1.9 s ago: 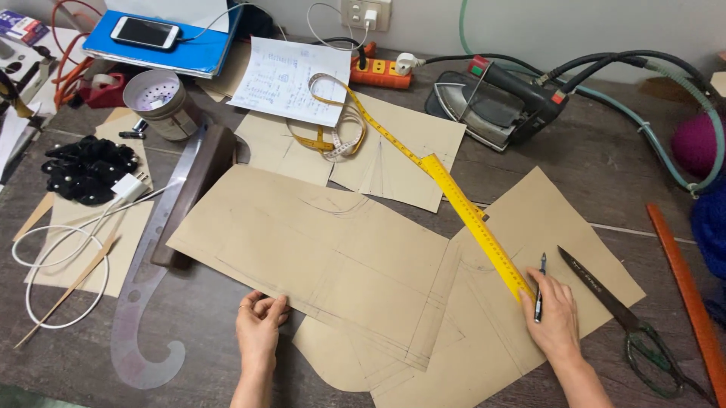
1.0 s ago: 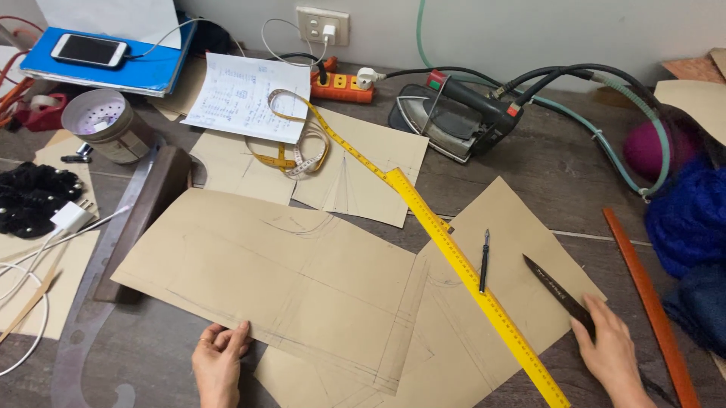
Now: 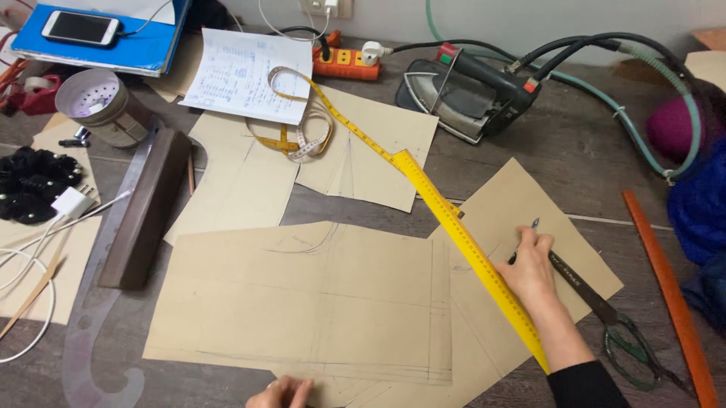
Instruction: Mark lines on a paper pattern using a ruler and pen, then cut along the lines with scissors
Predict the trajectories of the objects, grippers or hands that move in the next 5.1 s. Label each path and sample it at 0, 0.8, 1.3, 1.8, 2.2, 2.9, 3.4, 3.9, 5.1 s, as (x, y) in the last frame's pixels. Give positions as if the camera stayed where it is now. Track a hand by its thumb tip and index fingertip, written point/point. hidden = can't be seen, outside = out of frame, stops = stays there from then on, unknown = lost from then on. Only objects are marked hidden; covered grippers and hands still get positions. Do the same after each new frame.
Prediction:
yellow ruler: (480, 267) (469, 253) (465, 255) (403, 326) (405, 325) (407, 314) (407, 313) stops
black pen: (523, 241) (473, 259) (491, 266) (420, 301) (474, 269) (478, 323) stops
left hand: (313, 378)/(307, 388) (347, 334)/(343, 315) (340, 331)/(341, 321) (339, 332)/(340, 313) (340, 325)/(336, 310) (335, 316)/(336, 303) stops
right hand: (499, 266)/(518, 232) (469, 276)/(488, 265) (476, 272)/(475, 269) (427, 310)/(420, 305) (477, 298)/(464, 282) (453, 341)/(464, 326) stops

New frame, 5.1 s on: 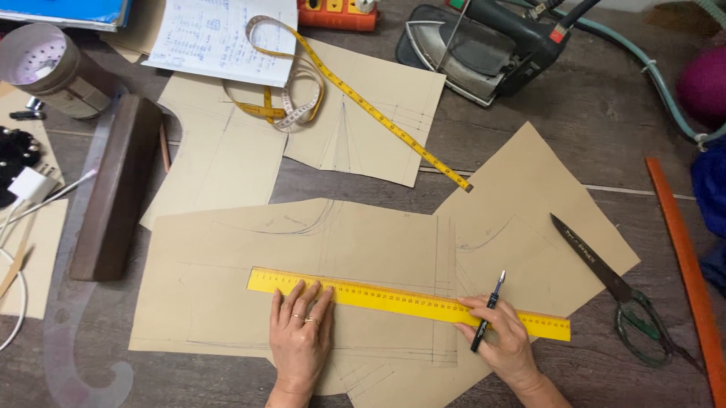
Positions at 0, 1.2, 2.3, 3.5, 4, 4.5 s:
yellow ruler: (407, 304) (405, 303) (405, 303) (402, 301) (396, 299) (394, 291)
black pen: (488, 312) (488, 311) (397, 281) (489, 303) (488, 310) (482, 297)
left hand: (330, 302)/(331, 289) (331, 303)/(331, 290) (361, 338)/(340, 289) (378, 356)/(374, 293) (329, 308)/(321, 285) (317, 300)/(317, 282)
right hand: (457, 325)/(471, 312) (458, 324)/(471, 313) (383, 281)/(371, 270) (472, 304)/(462, 298) (468, 319)/(468, 300) (460, 307)/(462, 289)

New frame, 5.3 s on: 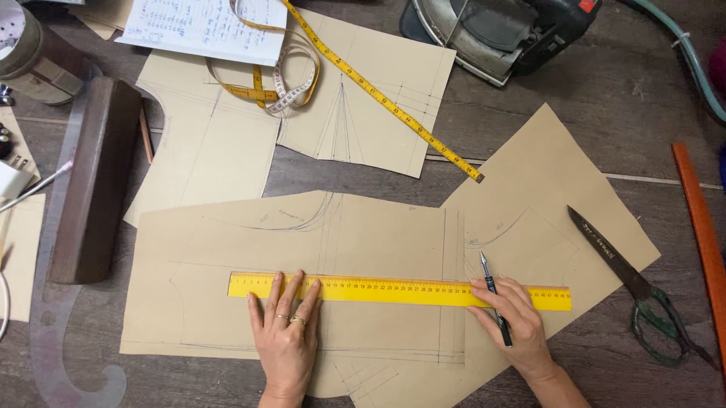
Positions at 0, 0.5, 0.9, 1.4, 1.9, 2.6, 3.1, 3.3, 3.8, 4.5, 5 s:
black pen: (495, 299) (494, 293) (492, 294) (489, 295) (486, 295) (490, 301) (355, 303) (302, 295) (285, 311) (511, 369) outside
left hand: (317, 301)/(318, 281) (317, 299)/(318, 280) (317, 300)/(318, 281) (316, 301)/(318, 283) (315, 301)/(317, 284) (388, 368)/(383, 295) (396, 365)/(385, 293) (395, 361)/(349, 291) (397, 358)/(368, 285) (399, 362)/(393, 286) (395, 358)/(388, 289)
right hand: (470, 307)/(473, 290) (471, 305)/(473, 288) (469, 306)/(473, 289) (471, 307)/(474, 290) (470, 307)/(473, 291) (470, 308)/(473, 290) (375, 284)/(364, 272) (339, 277)/(331, 274) (356, 280)/(348, 278) (480, 298)/(468, 289) (477, 292)/(465, 283)

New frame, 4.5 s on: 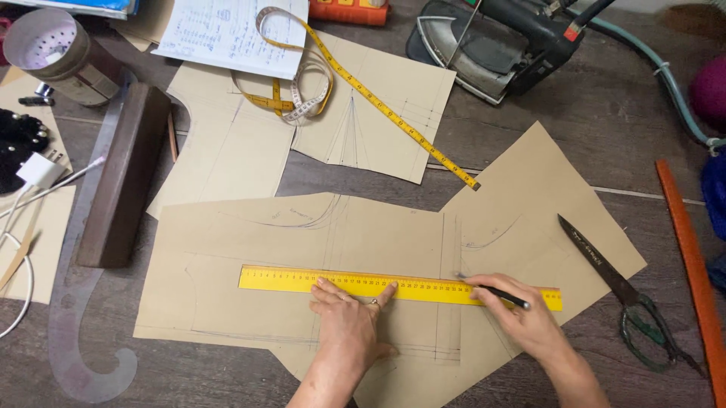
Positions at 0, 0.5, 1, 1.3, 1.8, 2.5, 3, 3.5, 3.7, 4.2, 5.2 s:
long brown paper pattern piece: (306, 278) (306, 278) (306, 278) (306, 278) (306, 278) (311, 262) (332, 273) (328, 263) (335, 267) (341, 284) (355, 351)
yellow ruler: (400, 288) (400, 289) (401, 299) (405, 307) (523, 245) (526, 254) stops
black pen: (493, 291) (491, 285) (468, 292) (464, 312) (572, 286) (473, 296) (447, 270) stops
large green-handled scissors: (626, 294) (626, 294) (626, 294) (626, 294) (626, 294) (626, 294) (626, 294) (626, 294) (632, 299) (627, 288) (542, 320)
left hand: (400, 353)/(395, 283) (395, 349)/(391, 284) (288, 355)/(269, 338) (250, 363)/(248, 355) (239, 362)/(243, 364) (279, 309)/(272, 310) (226, 272)/(240, 265) (268, 240)/(271, 241) (278, 279)/(273, 264) (275, 362)/(271, 356) outside
right hand: (476, 292)/(465, 284) (474, 286)/(463, 278) (471, 319)/(451, 293) (457, 339)/(445, 307) (530, 289)/(552, 270) (450, 305)/(452, 284) (481, 277)/(493, 245) (628, 316)/(631, 281) (628, 330)/(632, 283) (626, 328)/(638, 288) (551, 317)/(554, 339)

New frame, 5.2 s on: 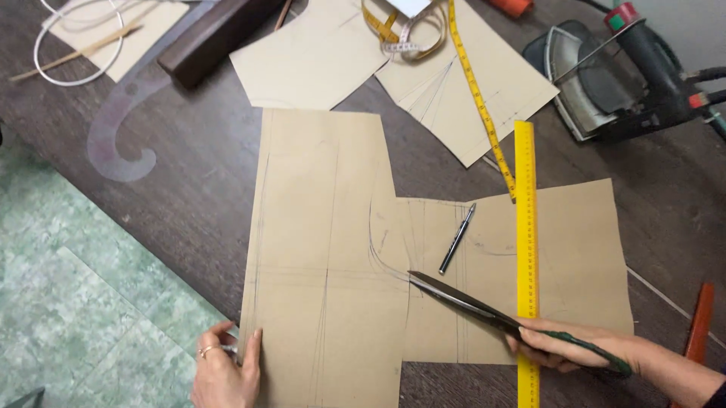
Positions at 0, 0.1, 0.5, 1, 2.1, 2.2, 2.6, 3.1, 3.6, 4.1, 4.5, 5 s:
long brown paper pattern piece: (326, 270) (329, 254) stops
large green-handled scissors: (510, 325) (510, 321) (501, 308) (494, 291) (488, 288) (488, 289) (486, 289) (485, 290) stops
left hand: (257, 330)/(231, 325) (267, 321)/(238, 306) (363, 271)/(357, 247) stops
right hand: (519, 334)/(509, 358) (522, 332)/(508, 351) (516, 325)/(508, 341) (514, 315)/(507, 334) (506, 320)/(522, 323) (505, 320)/(522, 322) (503, 321)/(515, 321) (502, 320)/(520, 323) (503, 321)/(519, 323) (504, 323)/(521, 324) (501, 323)/(517, 328) (503, 325)/(511, 328)

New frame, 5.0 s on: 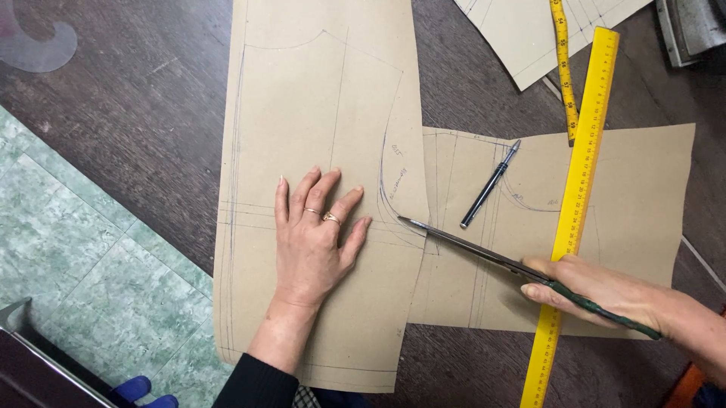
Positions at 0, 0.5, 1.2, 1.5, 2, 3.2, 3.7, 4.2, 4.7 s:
large green-handled scissors: (528, 272) (525, 273) (524, 273) (525, 273) (521, 275) (513, 280) (511, 284) (507, 287) (500, 292)
right hand: (525, 294)/(531, 295) (520, 293)/(531, 302) (520, 293)/(538, 302) (520, 293)/(535, 302) (516, 294)/(527, 307) (508, 298)/(523, 310) (505, 302)/(523, 315) (503, 304)/(523, 318) (496, 309)/(508, 323)

